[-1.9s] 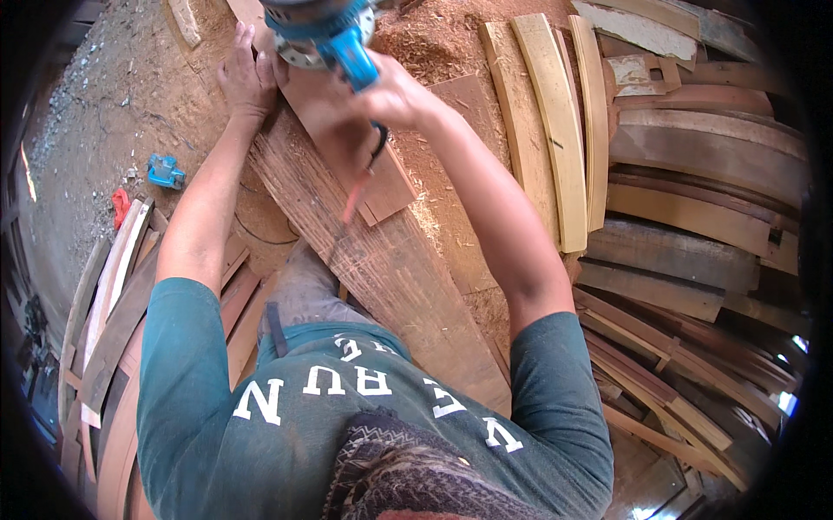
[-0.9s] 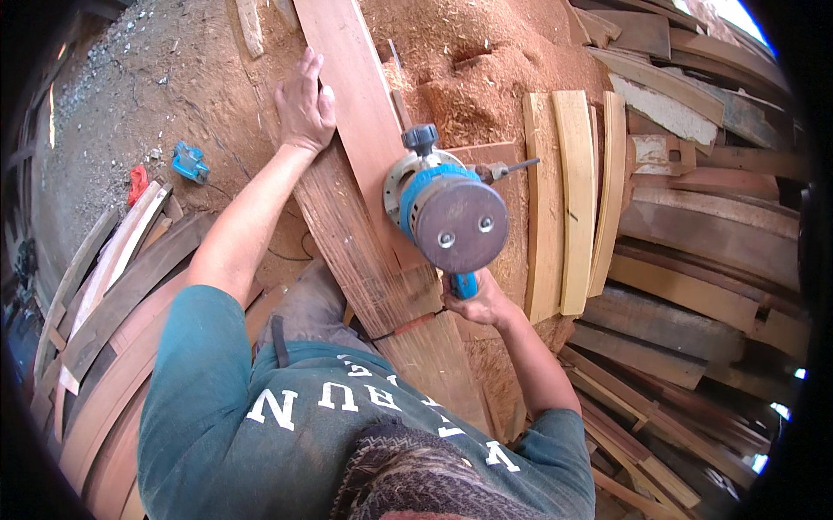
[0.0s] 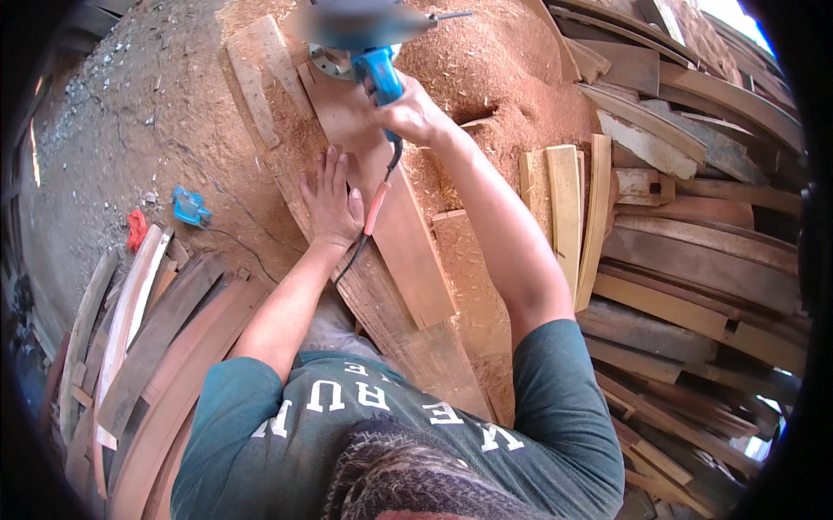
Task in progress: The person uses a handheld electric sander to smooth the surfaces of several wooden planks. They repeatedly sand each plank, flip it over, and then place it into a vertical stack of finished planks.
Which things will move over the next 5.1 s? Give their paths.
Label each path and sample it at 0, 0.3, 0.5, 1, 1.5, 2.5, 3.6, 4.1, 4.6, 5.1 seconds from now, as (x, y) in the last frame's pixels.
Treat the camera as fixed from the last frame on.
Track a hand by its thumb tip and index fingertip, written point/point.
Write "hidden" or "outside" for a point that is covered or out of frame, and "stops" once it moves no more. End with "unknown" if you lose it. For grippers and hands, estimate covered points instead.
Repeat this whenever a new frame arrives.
blue handheld electric router: (354, 32) (430, 190) (441, 229) (355, 23) (445, 253) (462, 436) (452, 426) stops
narrow reddish-brown wooden plank: (383, 198) (375, 181) (369, 176) (372, 171) (375, 166) (411, 285) (438, 285) (559, 261) (560, 254) (560, 254)
wide reddish-brown wooden plank: (474, 286) (474, 286) (474, 286) (474, 286) (474, 286) (474, 286) (474, 286) (474, 286) (504, 311) (502, 332)
right hand: (370, 117)/(371, 94) (435, 276)/(433, 255) (446, 300)/(445, 287) (368, 117)/(366, 92) (446, 337)/(447, 306) (449, 467)/(456, 455) (425, 449)/(429, 443) stops

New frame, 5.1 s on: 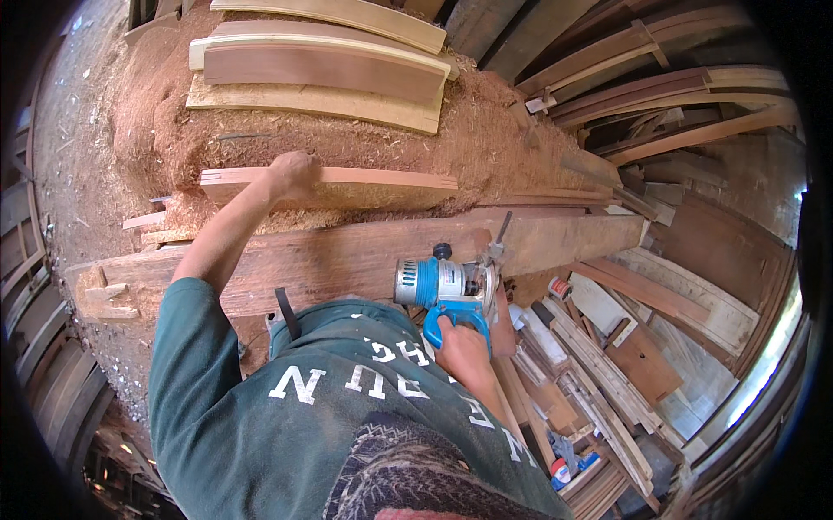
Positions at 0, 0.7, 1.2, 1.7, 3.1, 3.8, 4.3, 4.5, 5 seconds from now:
blue handheld electric router: (444, 287) (447, 290) (449, 295) (448, 295) (448, 295) (446, 292) (444, 277) (431, 267) (201, 256)
wide reddish-brown wooden plank: (329, 187) (294, 198) (269, 231) (246, 217) (266, 270) (257, 258) (212, 269) (208, 287) (216, 269)
left hand: (308, 192)/(310, 177) (276, 211)/(275, 176) (223, 256)/(221, 224) (193, 189)/(190, 202) (341, 279)/(326, 249) (300, 209)/(289, 203) (252, 229)/(242, 221) (220, 244)/(197, 235) (134, 287)/(125, 301)
right hand: (440, 343)/(446, 330) (448, 342)/(449, 329) (453, 337)/(452, 330) (455, 338)/(453, 329) (463, 340)/(471, 321) (458, 338)/(464, 312) (465, 322)/(467, 291) (459, 311)/(460, 292) (267, 297)/(251, 269)

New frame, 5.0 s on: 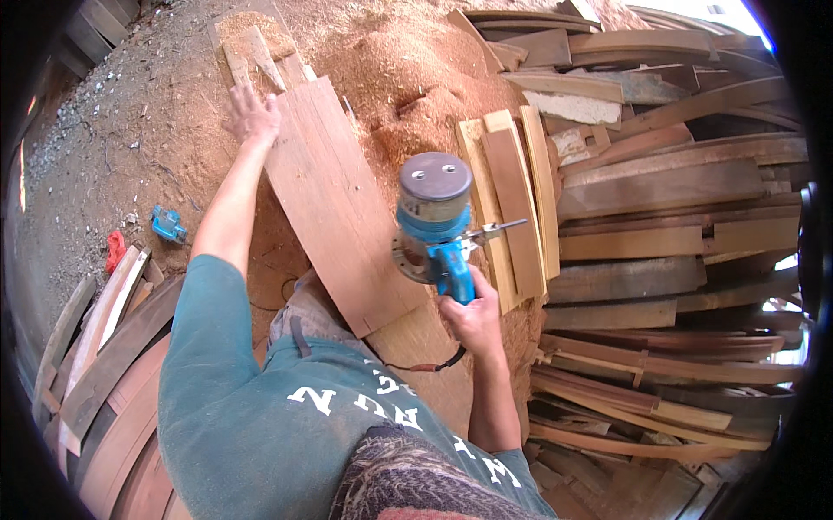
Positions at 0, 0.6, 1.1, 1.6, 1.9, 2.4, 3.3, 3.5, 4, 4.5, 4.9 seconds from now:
blue handheld electric router: (435, 218) (405, 250) (397, 206) (369, 142) (359, 121) (347, 96) (339, 67) (334, 59) (344, 68) (435, 263) (412, 205)
wide reddish-brown wooden plank: (341, 208) (325, 200) (334, 208) (338, 211) (339, 211) (339, 205) (345, 208) (344, 209) (344, 210) (337, 207) (336, 209)
left hand: (276, 103)/(252, 90) (273, 154)/(250, 155) (281, 155)/(259, 158) stops
right hand: (442, 298)/(445, 271) (424, 313)/(429, 293) (406, 265)/(410, 254) (381, 202)/(382, 194) (372, 183)/(372, 172) (359, 156)/(357, 140) (351, 120)/(349, 108) (347, 110)/(346, 98) (355, 122)/(358, 114) (445, 313)/(448, 303) (423, 265)/(422, 248)

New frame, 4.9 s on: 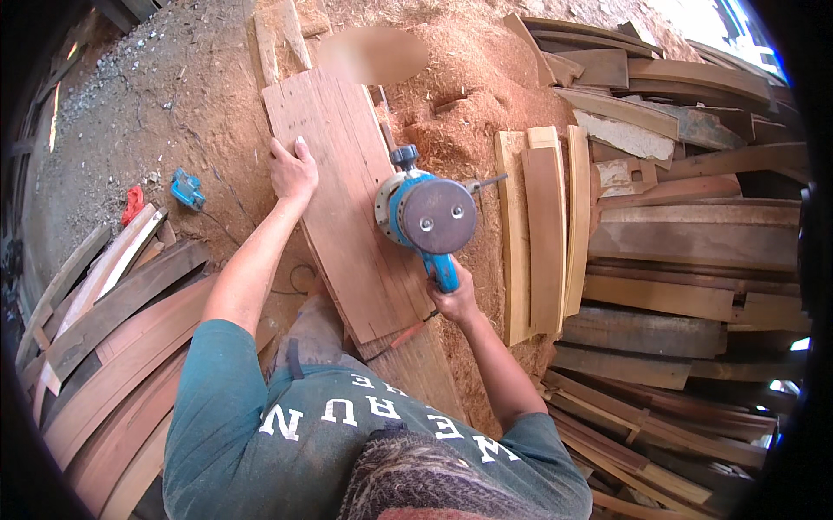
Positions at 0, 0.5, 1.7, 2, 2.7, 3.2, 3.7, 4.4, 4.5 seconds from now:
blue handheld electric router: (427, 214) (400, 133) (451, 281) (454, 307) (438, 245) (392, 130) (456, 315) (450, 309) (450, 309)
left hand: (299, 140)/(270, 140) (299, 139)/(270, 139) (308, 190)/(285, 183) (312, 193)/(289, 190) (312, 196)/(289, 194) (317, 198)/(295, 193) (311, 196)/(286, 194) (371, 213)/(364, 176) (364, 203)/(354, 166)
right hand: (428, 282)/(430, 264) (404, 208)/(405, 188) (451, 347)/(456, 336) (457, 368)/(459, 355) (441, 315)/(443, 302) (400, 184)/(398, 162) (459, 373)/(460, 359) (453, 369)/(454, 356) (453, 369)/(454, 356)

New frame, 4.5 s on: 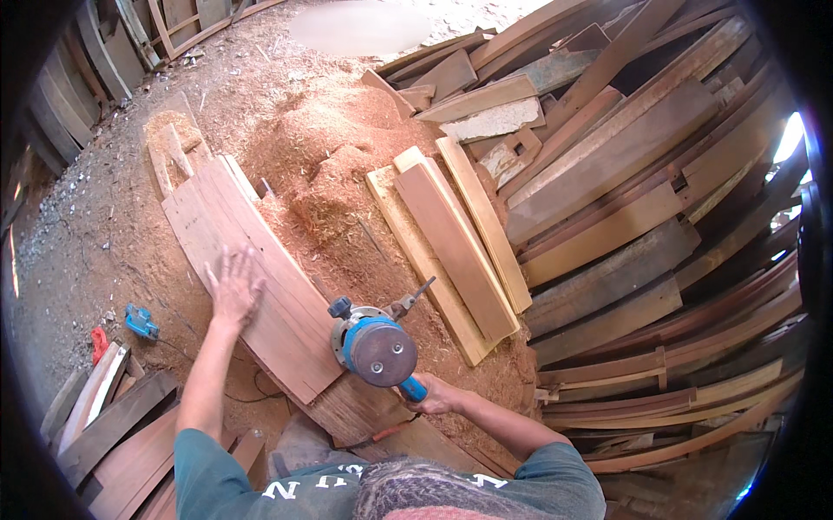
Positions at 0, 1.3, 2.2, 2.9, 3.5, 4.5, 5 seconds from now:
blue handheld electric router: (376, 348) (217, 143) (381, 346) (223, 160) (281, 231) (450, 406) (441, 401)
wide reddish-brown wooden plank: (259, 276) (261, 287) (262, 292) (255, 283) (258, 287) (244, 298) (234, 259)
left hand: (262, 279)/(246, 250) (213, 254)/(188, 258) (203, 248)/(181, 255) (212, 258)/(185, 261) (211, 250)/(182, 248) (221, 330)/(216, 326) (207, 346)/(190, 329)
right hand: (406, 406)/(402, 393) (232, 195)/(232, 180) (411, 403)/(407, 395) (246, 217)/(243, 203) (312, 303)/(307, 286) (456, 454)/(455, 435) (450, 448)/(449, 429)

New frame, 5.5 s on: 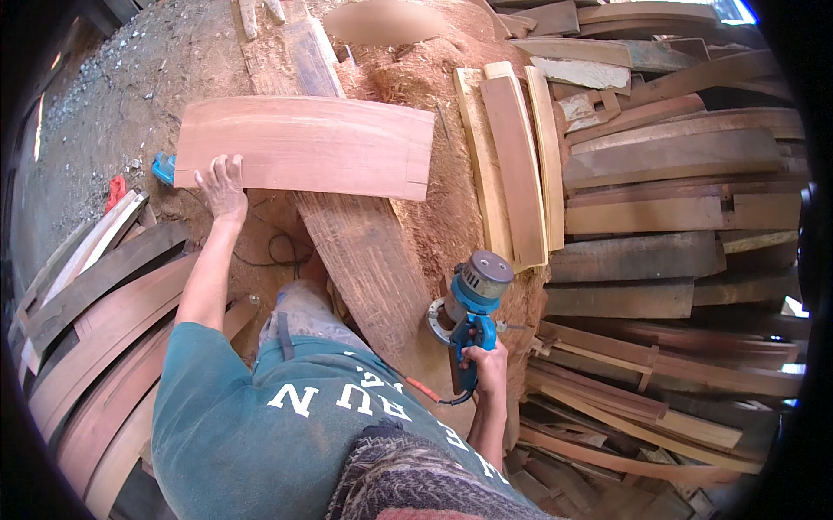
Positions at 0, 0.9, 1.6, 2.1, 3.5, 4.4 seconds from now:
blue handheld electric router: (475, 302) (475, 287) (434, 189) (406, 207) (366, 54) (351, 11)
wide reddish-brown wooden plank: (306, 146) (320, 178) (330, 136) (320, 134) (329, 137) (332, 130)
left hand: (231, 183)/(234, 155) (261, 143)/(250, 144) (281, 92)/(262, 97) (277, 89)/(261, 97) (281, 91)/(259, 97) (286, 91)/(264, 95)
right hand: (467, 350)/(472, 333) (469, 333)/(473, 317) (436, 276)/(440, 254) (409, 277)/(417, 264) (371, 110)/(374, 105) (359, 63)/(358, 60)

